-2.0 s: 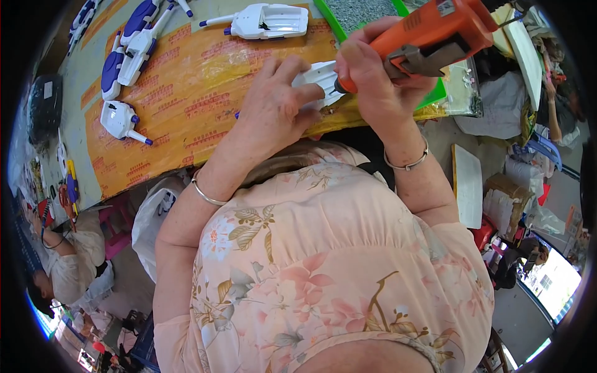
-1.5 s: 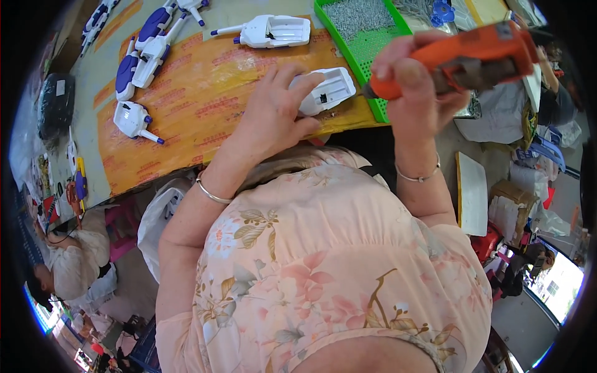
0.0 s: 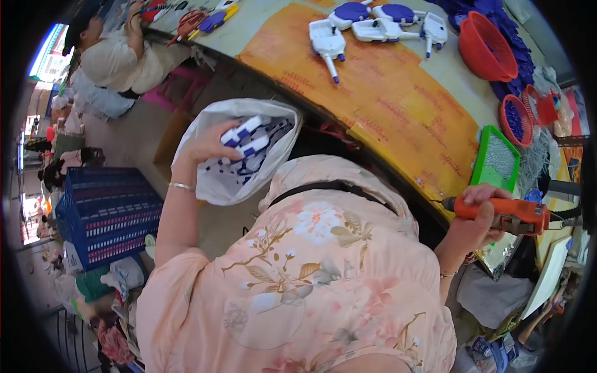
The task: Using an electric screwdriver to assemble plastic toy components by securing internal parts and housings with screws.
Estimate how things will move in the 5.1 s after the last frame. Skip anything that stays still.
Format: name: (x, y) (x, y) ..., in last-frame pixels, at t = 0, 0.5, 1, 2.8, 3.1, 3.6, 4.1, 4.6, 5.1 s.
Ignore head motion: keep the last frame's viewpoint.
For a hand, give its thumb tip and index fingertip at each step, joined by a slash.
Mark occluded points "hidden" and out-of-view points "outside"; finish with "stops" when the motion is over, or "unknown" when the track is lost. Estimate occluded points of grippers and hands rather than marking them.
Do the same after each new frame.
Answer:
orange electric screwdriver: (501, 213) (499, 218) (501, 210) (533, 232) (530, 235) (527, 233) (535, 242) (517, 184) (511, 176)
white and purple toy walkie-talkie: (434, 29) (434, 29) (432, 32) (440, 170) stops
left hand: (239, 159)/(244, 124) (337, 40)/(334, 14) (433, 33)/(423, 15) (411, 175)/(429, 168) (412, 173)/(430, 168) (413, 173)/(429, 169) (415, 176)/(430, 170) (416, 178)/(432, 174) (418, 180)/(432, 175)
right hand: (480, 203)/(498, 189) (473, 201)/(493, 192) (471, 191)/(491, 189) (526, 238)/(535, 232) (521, 211)/(529, 218) (519, 212)/(527, 217) (528, 260)/(542, 244) (490, 153)/(512, 157) (486, 147)/(504, 152)

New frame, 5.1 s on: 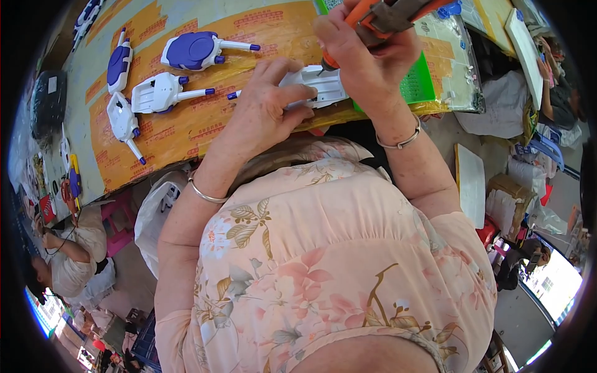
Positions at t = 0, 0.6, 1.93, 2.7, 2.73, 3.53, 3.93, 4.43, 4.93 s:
orange electric screwdriver: (382, 19) (468, 28) (466, 49) (410, 36) (411, 36) (451, 16) (439, 12) (435, 12) (431, 15)
white and purple toy walkie-talkie: (312, 88) (311, 87) (314, 87) (309, 88) (310, 88) (280, 73) (268, 78) (268, 80) (273, 79)
left hand: (304, 112)/(311, 94) (300, 111)/(308, 90) (302, 112)/(310, 92) (307, 113)/(314, 94) (307, 113)/(314, 94) (295, 79)/(265, 81) (283, 98)/(274, 69) (280, 97)/(283, 68) (287, 97)/(289, 70)
right hand: (312, 25)/(344, 3) outside (407, 26)/(433, 8) (334, 55)/(352, 33) (333, 56)/(351, 35) outside/(439, 0) outside outside (397, 25)/outside

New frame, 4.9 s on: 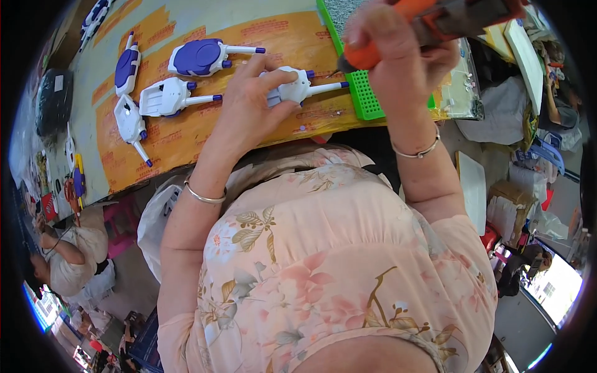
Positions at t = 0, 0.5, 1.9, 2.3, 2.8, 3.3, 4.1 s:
orange electric screwdriver: (424, 26) (358, 20) (464, 50) (458, 36) (413, 21) (408, 23) (405, 37)
white and purple toy walkie-talkie: (277, 88) (276, 89) (252, 40) stops
white and purple toy walkie-talkie: (198, 58) (198, 58) (184, 52) (283, 121) (270, 105) (279, 107) (285, 107)
left hand: (291, 106)/(292, 79) (294, 106)/(295, 79) (192, 60)/(201, 32) (276, 109)/(287, 88) (282, 126)/(281, 83) (289, 127)/(296, 88) (298, 124)/(303, 89)
right hand: (392, 38)/outside (289, 23)/outside (401, 40)/(429, 25) (449, 50)/(455, 33) (372, 11)/(393, 10) (371, 14)/(387, 10) (316, 41)/(346, 1)

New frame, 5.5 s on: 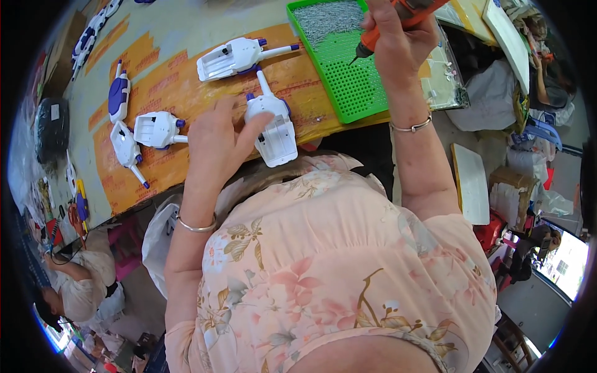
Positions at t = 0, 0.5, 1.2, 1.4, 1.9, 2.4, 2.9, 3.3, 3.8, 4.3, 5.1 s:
orange electric screwdriver: (406, 14) (396, 13) (386, 16) (393, 16) (365, 32) (345, 34) (334, 34) (407, 13) (398, 13) (391, 14) (393, 34)
white and purple toy walkie-talkie: (272, 129) (277, 129) (287, 122) (285, 117) (293, 114) (294, 115) (295, 114) (291, 111) (291, 110) (294, 107) (295, 102)
left hand: (260, 116)/(242, 110) (263, 125)/(251, 116) (269, 151)/(281, 105) (275, 142)/(274, 95) (286, 138)/(285, 96) (286, 140)/(285, 98) (288, 137)/(289, 96) (278, 139)/(280, 94) (279, 138)/(280, 94) (281, 135)/(281, 93) (288, 127)/(302, 99)
right hand: (371, 1)/(388, 2) outside outside/(375, 1) outside (292, 52)/(323, 18) (279, 47)/(303, 24) (290, 76)/(310, 50) outside outside/(379, 2) outside (305, 55)/(332, 29)

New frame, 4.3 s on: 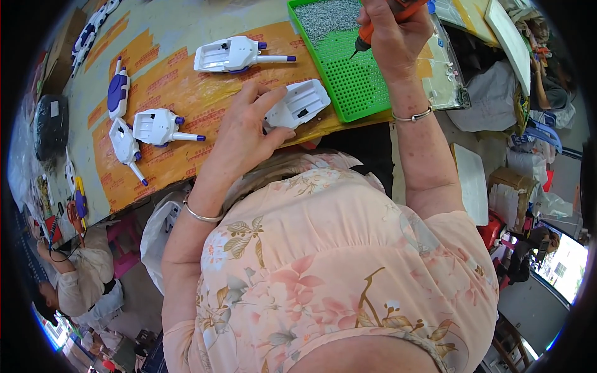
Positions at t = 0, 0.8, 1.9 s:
orange electric screwdriver: (394, 13) (396, 33) (369, 43)
left hand: (282, 132)/(282, 91) (288, 125)/(303, 97) (290, 124)/(299, 105)
right hand: outside (306, 52)/(335, 27) (303, 60)/(314, 48)

